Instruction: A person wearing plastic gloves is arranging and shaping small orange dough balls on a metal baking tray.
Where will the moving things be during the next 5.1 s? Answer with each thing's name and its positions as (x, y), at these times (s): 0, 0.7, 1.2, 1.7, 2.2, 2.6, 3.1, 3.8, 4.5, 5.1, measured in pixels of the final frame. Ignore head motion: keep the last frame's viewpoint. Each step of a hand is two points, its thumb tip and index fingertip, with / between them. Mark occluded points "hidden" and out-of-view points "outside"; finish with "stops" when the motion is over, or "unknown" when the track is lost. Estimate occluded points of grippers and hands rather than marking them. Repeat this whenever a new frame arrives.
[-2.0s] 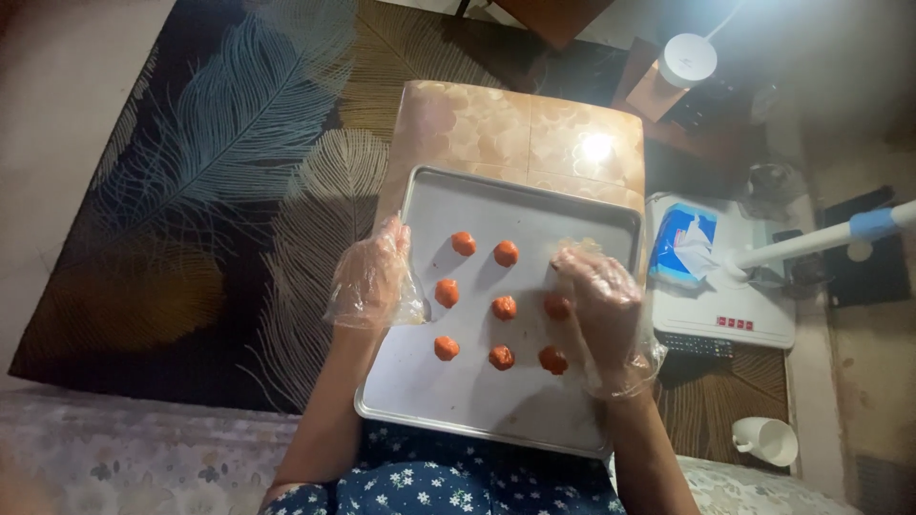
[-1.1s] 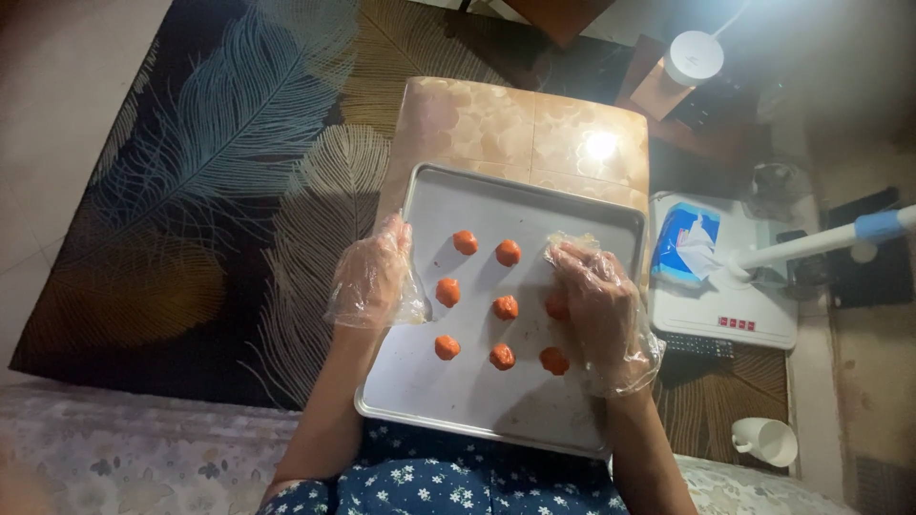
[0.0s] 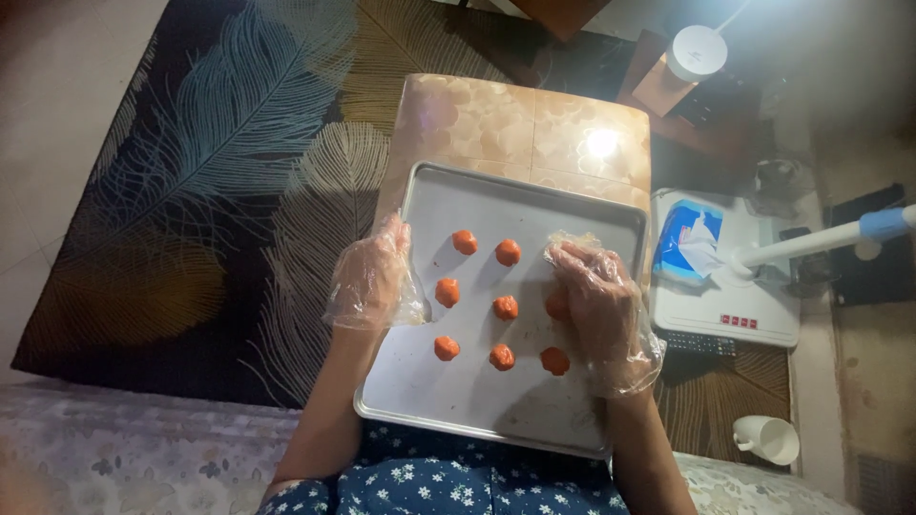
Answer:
left hand: (407, 233)/(398, 233) (406, 231)/(399, 238) (405, 231)/(397, 237) (409, 222)/(394, 213) (412, 229)/(400, 229) (412, 230)/(396, 218) (411, 234)/(396, 229) (407, 232)/(398, 239) (409, 234)/(397, 248) (403, 232)/(398, 239)
right hand: (560, 265)/(547, 254) (563, 266)/(548, 254) (565, 264)/(558, 256) (567, 248)/(572, 268) (568, 240)/(568, 259) (550, 259)/(545, 251) (581, 301)/(583, 280) (551, 309)/(549, 300) (550, 293)/(566, 306) (561, 287)/(547, 291)

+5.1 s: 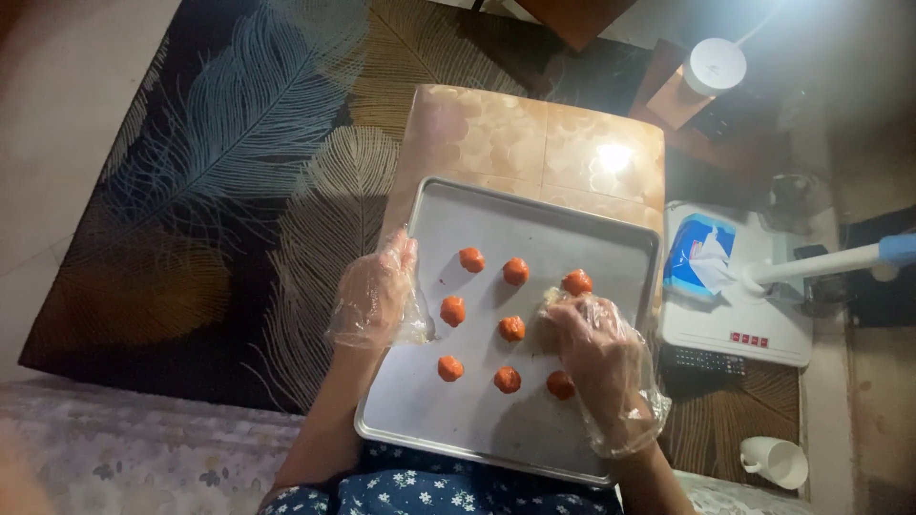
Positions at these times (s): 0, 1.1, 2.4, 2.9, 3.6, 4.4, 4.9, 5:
left hand: (410, 248)/(405, 255) (414, 247)/(406, 257) (413, 250)/(405, 258) (413, 278)/(402, 276) (416, 254)/(400, 249) (414, 251)/(402, 250) (407, 250)/(399, 267) (408, 251)/(401, 265)
right hand: (572, 313)/(557, 317) (578, 365)/(573, 327) (569, 334)/(557, 318) (574, 335)/(557, 323) (561, 322)/(565, 317) (592, 338)/(571, 320) (582, 355)/(574, 330) (583, 354)/(574, 330)

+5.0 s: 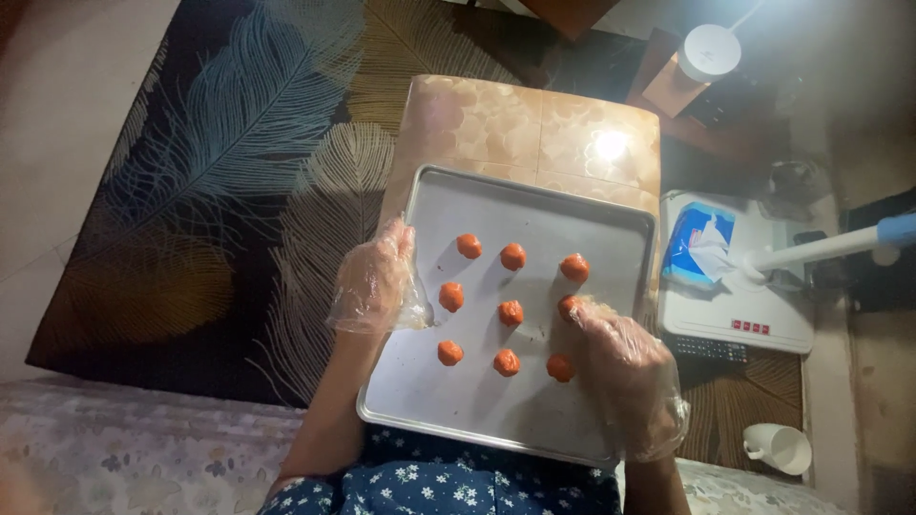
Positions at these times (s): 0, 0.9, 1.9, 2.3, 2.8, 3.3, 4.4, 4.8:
right hand: (581, 330)/(572, 306) (574, 341)/(580, 303) (584, 315)/(568, 290) (557, 345)/(564, 305) (567, 326)/(558, 309) (580, 314)/(572, 311) (523, 307)/(522, 313) (588, 298)/(594, 290)

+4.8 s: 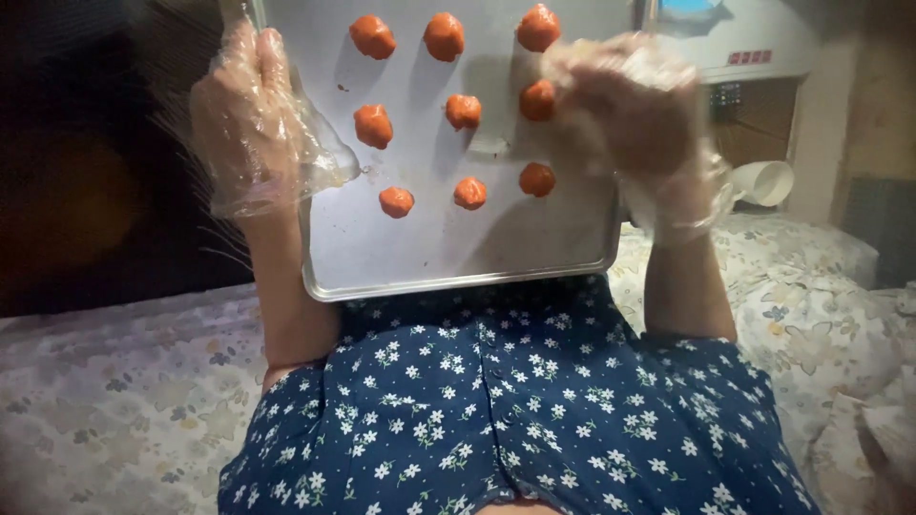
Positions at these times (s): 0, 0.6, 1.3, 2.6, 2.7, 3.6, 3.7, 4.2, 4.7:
orange dough ball: (462, 112) (459, 111) (456, 113) (444, 114) stops
left hand: (264, 39)/(265, 53) (262, 40)/(263, 34) (260, 41)/(269, 45) (256, 42)/(261, 76) (254, 44)/(259, 82) (253, 41)/(257, 85) (254, 42)/(259, 85) (259, 43)/(252, 40) (259, 35)/(260, 68)
right hand: (552, 73)/(560, 58) (487, 103)/(443, 105) (454, 87)/(449, 98) (434, 96)/(425, 76) (449, 97)/(446, 69) (463, 131)/(424, 104) (466, 128)/(426, 112) (466, 101)/(430, 93) (440, 25)/outside

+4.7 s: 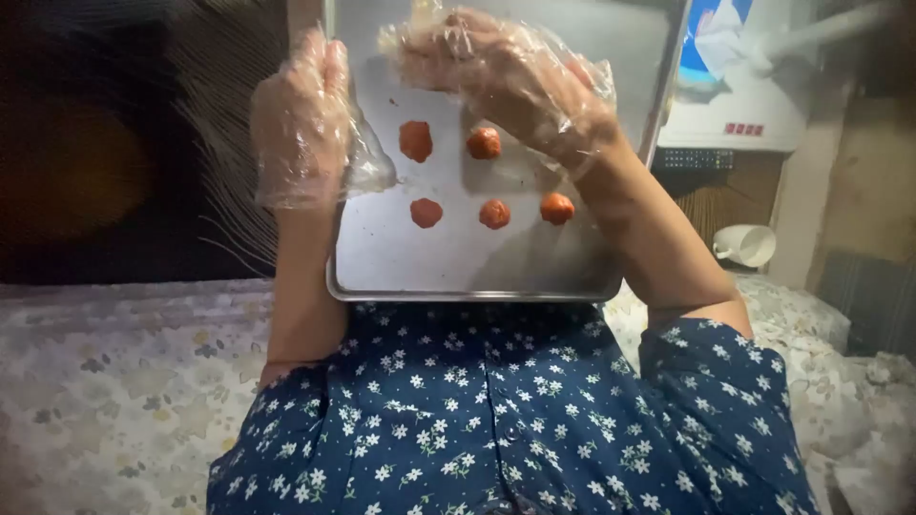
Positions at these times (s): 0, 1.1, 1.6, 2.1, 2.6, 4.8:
right hand: (512, 65)/(448, 30) (404, 60)/(396, 54) (441, 62)/(424, 27) (437, 42)/(431, 60) (473, 70)/(426, 34) (463, 73)/(466, 72)

